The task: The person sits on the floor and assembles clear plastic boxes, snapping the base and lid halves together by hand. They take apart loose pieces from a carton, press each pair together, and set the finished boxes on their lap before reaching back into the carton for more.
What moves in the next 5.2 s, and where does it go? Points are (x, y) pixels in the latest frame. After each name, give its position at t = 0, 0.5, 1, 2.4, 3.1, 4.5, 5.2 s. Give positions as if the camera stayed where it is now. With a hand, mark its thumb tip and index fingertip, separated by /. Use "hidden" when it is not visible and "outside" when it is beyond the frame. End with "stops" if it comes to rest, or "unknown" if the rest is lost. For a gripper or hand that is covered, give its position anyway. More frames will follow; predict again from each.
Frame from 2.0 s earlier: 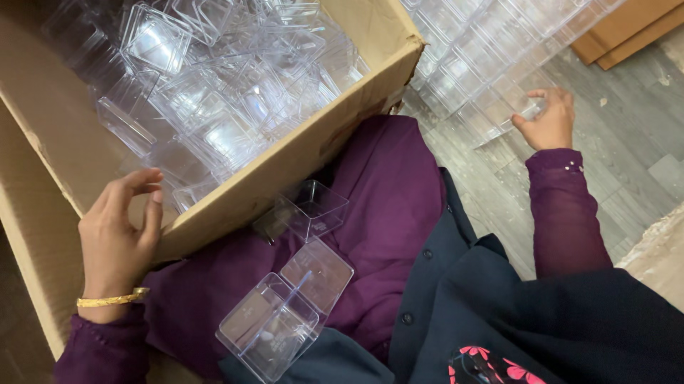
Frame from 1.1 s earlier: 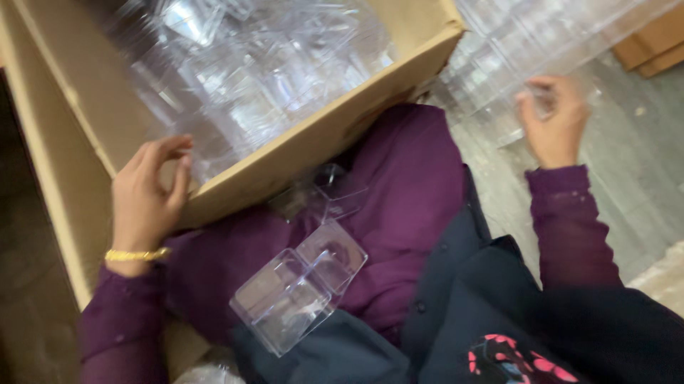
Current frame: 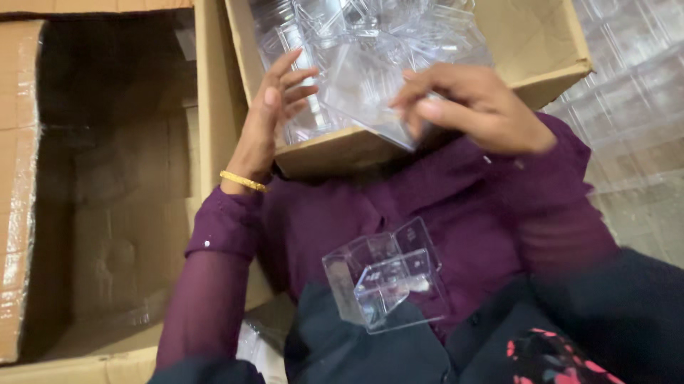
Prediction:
clear plastic box base: (366, 94) (298, 91) (301, 88) (295, 86) (320, 83) (324, 96) (314, 100)
clear plastic box lid: hidden hidden hidden hidden (361, 68) (375, 83) (361, 89)
left hand: (278, 92)/(295, 60) (318, 83)/(284, 60) (314, 78)/(277, 54) (317, 98)/(274, 47) (316, 122)/(294, 73) (337, 154)/(308, 55) (337, 156)/(321, 54)
right hand: (427, 110)/(403, 107) (406, 165)/(396, 170) (378, 188)/(362, 173) (333, 77)/(330, 59) (355, 102)/(350, 87) (365, 154)/(386, 10) (352, 160)/(369, 19)

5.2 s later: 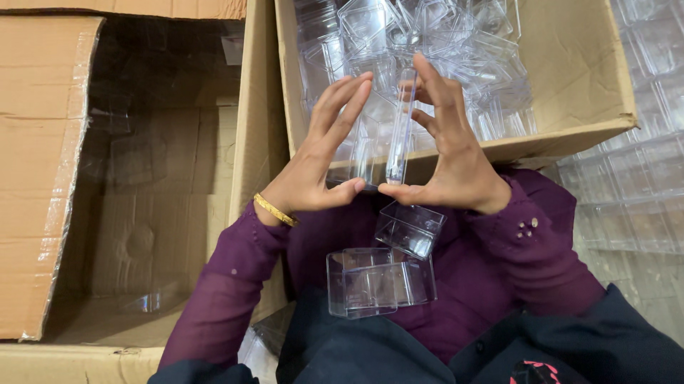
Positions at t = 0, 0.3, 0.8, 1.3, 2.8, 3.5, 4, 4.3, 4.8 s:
clear plastic box lid: (401, 128) (389, 137) (394, 138) (401, 132) (434, 138) (382, 132) stops
left hand: (368, 189)/(367, 90) (372, 191)/(368, 91) (382, 195)/(370, 92) (384, 197)/(373, 87) (363, 197)/(324, 70) (376, 198)/(335, 72) (380, 207)/(337, 75) (377, 201)/(328, 70) (374, 193)/(329, 73)
right hand: (381, 193)/(420, 65) (376, 199)/(405, 77) (387, 203)/(402, 82) (394, 196)/(409, 73) (479, 122)/(412, 96) (381, 197)/(376, 71) (383, 201)/(367, 83) stops

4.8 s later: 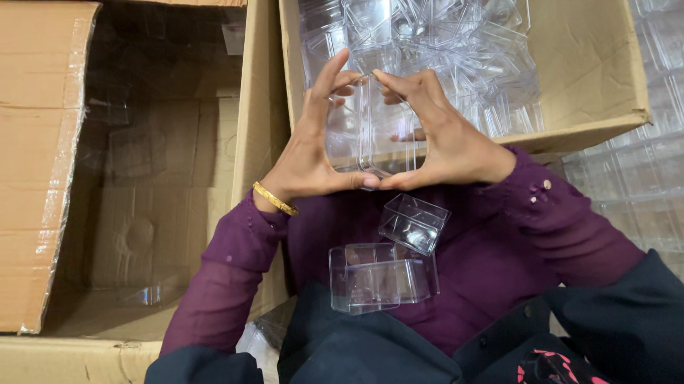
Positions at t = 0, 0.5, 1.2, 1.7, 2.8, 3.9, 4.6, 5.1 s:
clear plastic box base: (353, 128) (354, 129) (365, 128) (379, 134) (387, 153) (388, 150) (386, 149) (394, 150)
clear plastic box lid: (386, 126) (387, 127) (394, 126) (402, 131) (412, 151) (414, 148) stops
left hand: (380, 188)/(335, 62) (380, 188)/(341, 68) (393, 186)/(390, 146) (405, 190)/(406, 142) (421, 210)/(394, 122) (420, 205)/(393, 117) (410, 202)/(384, 126) (426, 195)/(396, 109)
right hand: (389, 192)/(378, 74) (390, 191)/(378, 74) (389, 188)/(388, 77) (400, 150)/(402, 85) (408, 139)/(398, 92) (408, 134)/(392, 91) (407, 132)/(390, 92) (398, 110)/(379, 86)

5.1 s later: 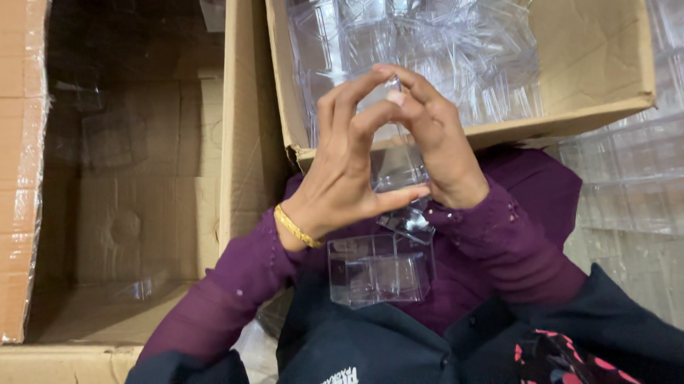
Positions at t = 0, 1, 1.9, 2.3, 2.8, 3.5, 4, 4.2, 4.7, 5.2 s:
clear plastic box base: (393, 144) (372, 92) outside outside outside outside hidden hidden hidden hidden
clear plastic box base: (408, 219) (408, 219) (408, 219) (408, 219) (408, 219) (408, 219) (409, 212) (395, 196) (335, 122) (329, 116)
clear plastic box lid: (413, 137) (381, 68) outside outside outside outside hidden hidden hidden hidden
left hand: (426, 190)/(397, 101) (332, 40)/(355, 49) (390, 150)/(395, 126) (386, 149)/(381, 128) (389, 150)/(384, 127) (380, 154)/(380, 134) (376, 138)/(381, 103) (377, 175)/(387, 94) (305, 123)/(307, 77) (311, 119)/(308, 68)
right hand: (398, 100)/(376, 72) (374, 118)/(402, 61) (676, 261)/outside (681, 224)/outside (683, 216)/outside outside (419, 212)/(409, 199) (442, 210)/(426, 187) (366, 124)/(339, 90) (362, 70)/(358, 67)

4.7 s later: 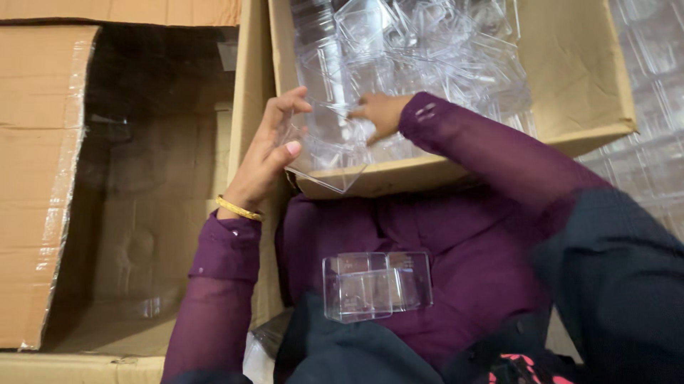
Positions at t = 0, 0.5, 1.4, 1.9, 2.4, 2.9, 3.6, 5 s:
clear plastic box base: (329, 147) (323, 141) (335, 140) (335, 145) (345, 146) (335, 143) (378, 161) hidden
clear plastic box base: (374, 288) (374, 288) (374, 288) (374, 288) (374, 288) (374, 288) (374, 288) (399, 250)
clear plastic box lid: hidden (359, 112) (370, 133) (368, 143) (374, 144) (338, 118) (391, 143) hidden
left hand: (299, 148)/(303, 108) (304, 144)/(303, 100) (360, 201)/(314, 85) (360, 200)/(309, 83) (366, 199)/(362, 151) (288, 111)/(314, 100) (356, 168)/(357, 110) (398, 237)/(416, 221)
right hand: (365, 150)/(340, 119) (360, 101)/(356, 98) (367, 199)/(365, 69) (371, 207)/(354, 91) (373, 203)/(357, 89) (345, 174)/(358, 103) (410, 195)/(404, 137) outside

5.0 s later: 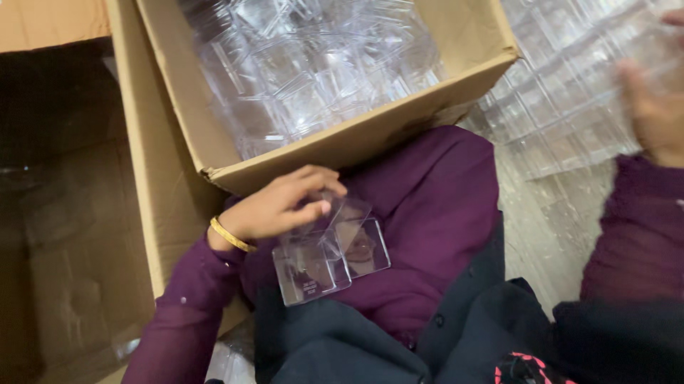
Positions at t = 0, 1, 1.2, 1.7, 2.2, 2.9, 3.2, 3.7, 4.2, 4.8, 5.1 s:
clear plastic box base: (331, 222) (250, 140) (246, 140) (247, 145) (248, 147) (249, 142) (243, 140) (244, 142) (253, 136) (246, 155) (237, 156)
clear plastic box lid: hidden (343, 89) (329, 95) (279, 133) (275, 137) (278, 132) (271, 130) (274, 132) (280, 126) (239, 127) (228, 125)
left hand: (327, 210)/(343, 190) (242, 185)/(207, 89) (239, 187)/(198, 81) (282, 210)/(224, 87) (283, 201)/(235, 91) (277, 188)/(261, 119) (283, 192)/(254, 105) (281, 191)/(220, 111) (286, 184)/(276, 131) (148, 165)/(205, 112) (119, 168)/(196, 120)
right hand: (620, 82)/(633, 69) (363, 100)/(328, 79) (343, 117)/(320, 79) (298, 195)/(259, 76) (302, 199)/(258, 87) (301, 196)/(260, 83) (290, 189)/(241, 76) (293, 194)/(245, 81) (285, 187)/(244, 73) (270, 180)/(266, 114) (259, 187)/(260, 115)

